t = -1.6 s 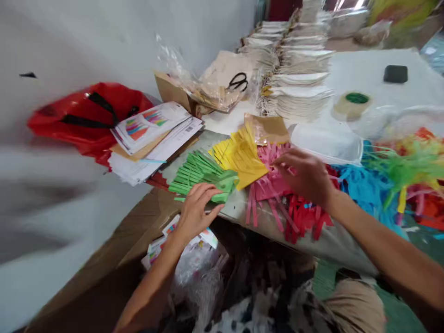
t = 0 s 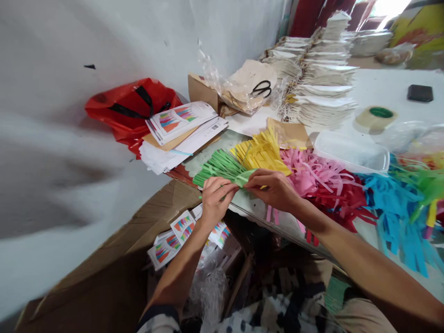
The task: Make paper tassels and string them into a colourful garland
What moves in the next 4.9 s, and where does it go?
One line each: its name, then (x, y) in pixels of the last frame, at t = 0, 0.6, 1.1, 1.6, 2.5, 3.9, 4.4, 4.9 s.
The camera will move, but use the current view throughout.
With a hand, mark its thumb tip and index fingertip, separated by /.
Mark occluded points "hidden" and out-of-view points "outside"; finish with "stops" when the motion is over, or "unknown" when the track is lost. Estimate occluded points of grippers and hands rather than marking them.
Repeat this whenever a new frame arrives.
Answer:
light green fringed tissue sheet (tassel): (242, 179) (241, 177) (285, 157) outside outside (394, 267) (395, 269) (396, 273)
stack of green fringed tissue paper: (219, 171) (219, 169) (210, 148) (227, 170) stops
left hand: (236, 189)/(239, 187) (237, 185)/(237, 182) (197, 139)/(196, 139) (255, 191)/(262, 174) outside (371, 282)/(401, 277) (362, 276)/(402, 277) (367, 279)/(400, 279)
right hand: (248, 187)/(245, 190) (249, 183)/(246, 183) (328, 155)/(329, 154) outside outside unknown

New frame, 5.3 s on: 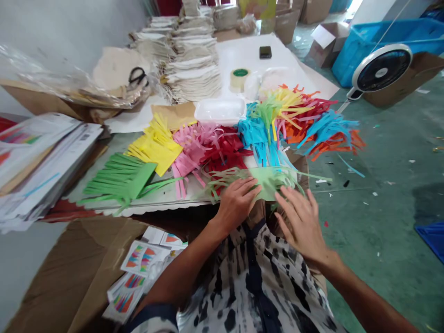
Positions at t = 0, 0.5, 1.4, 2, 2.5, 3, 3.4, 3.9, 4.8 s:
light green fringed tissue sheet (tassel): (265, 182) (263, 182) (255, 179) (252, 179) (252, 179) (261, 175) (260, 175) (253, 177) (252, 175)
left hand: (254, 195)/(263, 189) (254, 195)/(262, 188) (244, 186)/(243, 185) (241, 179)/(238, 181) (237, 176)/(235, 176) (264, 194)/(261, 179) (257, 187)/(260, 177) (246, 189)/(249, 177) (247, 177)/(249, 177)
right hand: (281, 219)/(273, 203) (295, 238)/(294, 244) (270, 177)/(270, 178) (265, 174)/(269, 174) (264, 171)/(271, 173) (276, 168)/(274, 162) (275, 182)/(263, 176) (267, 188)/(260, 174) (263, 193)/(253, 187)

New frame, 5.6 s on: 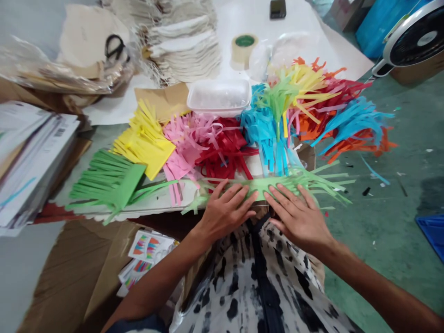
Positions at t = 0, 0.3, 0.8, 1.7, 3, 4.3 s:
light green fringed tissue sheet (tassel): (260, 188) (262, 188) (254, 191) (263, 191) (271, 191) (266, 190)
left hand: (254, 211)/(258, 194) (253, 213)/(260, 198) (206, 185)/(206, 189) (249, 189)/(243, 192) (258, 199)/(264, 197) (257, 190)/(262, 190)
right hand: (271, 215)/(265, 194) (277, 214)/(273, 193) (269, 206)/(259, 192) (282, 191)/(287, 194) (283, 198)/(278, 197) (282, 199)/(272, 194)

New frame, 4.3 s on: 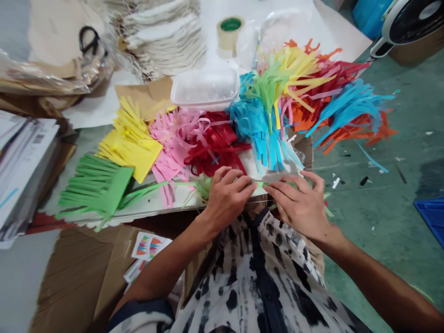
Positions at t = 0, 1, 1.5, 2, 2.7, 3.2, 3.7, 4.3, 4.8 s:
light green fringed tissue sheet (tassel): (259, 186) (262, 183) (262, 183) (256, 183) (256, 187) (265, 190) (277, 261) (284, 231) (256, 208)
left hand: (250, 187)/(255, 187) (257, 186)/(252, 185) (251, 181)/(246, 180) (243, 179)/(241, 180) (251, 186)/(247, 186) (262, 193)/(259, 196) (303, 226)/(289, 219) (305, 205)/(285, 202) (265, 181)/(254, 171)
right hand: (276, 194)/(265, 190) (273, 186)/(274, 185) (277, 182)/(282, 182) (273, 195)/(261, 189) (264, 182)/(264, 185) (276, 189)/(269, 194) (304, 205)/(299, 204) (295, 191)/(290, 194) (261, 150)/(258, 154)

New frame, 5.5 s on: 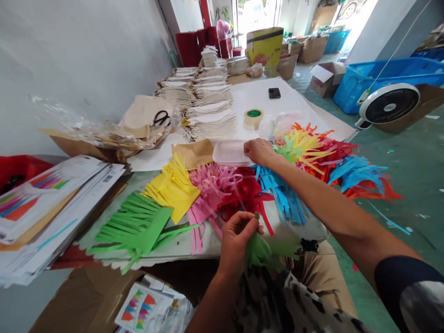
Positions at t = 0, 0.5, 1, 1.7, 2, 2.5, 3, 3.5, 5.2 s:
light green fringed tissue sheet (tassel): (259, 246) (270, 249) (299, 272) (338, 291) (345, 289) (349, 293) (338, 287) (285, 142) (271, 153)
left hand: (259, 218)/(255, 220) (281, 237)/(278, 238) (320, 267)/(318, 271) (370, 298)/(357, 284) (383, 303)/(373, 294) (359, 285)/(354, 289) (354, 273)/(348, 287) (231, 194)/(227, 177) (168, 327)/(166, 332)
right hand: (248, 153)/(246, 153) (292, 234)/(287, 230) (334, 266)/(331, 268) (383, 305)/(379, 298) (395, 301)/(384, 291) (404, 280)/(393, 280) (389, 262)/(379, 265) (308, 184)/(300, 182) (276, 264)/(264, 264)

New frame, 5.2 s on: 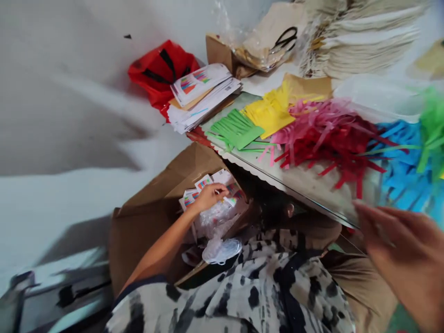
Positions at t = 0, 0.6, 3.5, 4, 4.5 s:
white ribbon: (226, 251) (214, 255) hidden hidden hidden
left hand: (235, 193)/(229, 197) (215, 243)/(222, 238) unknown
right hand: (347, 221)/(348, 204) (225, 246)/(225, 248) unknown

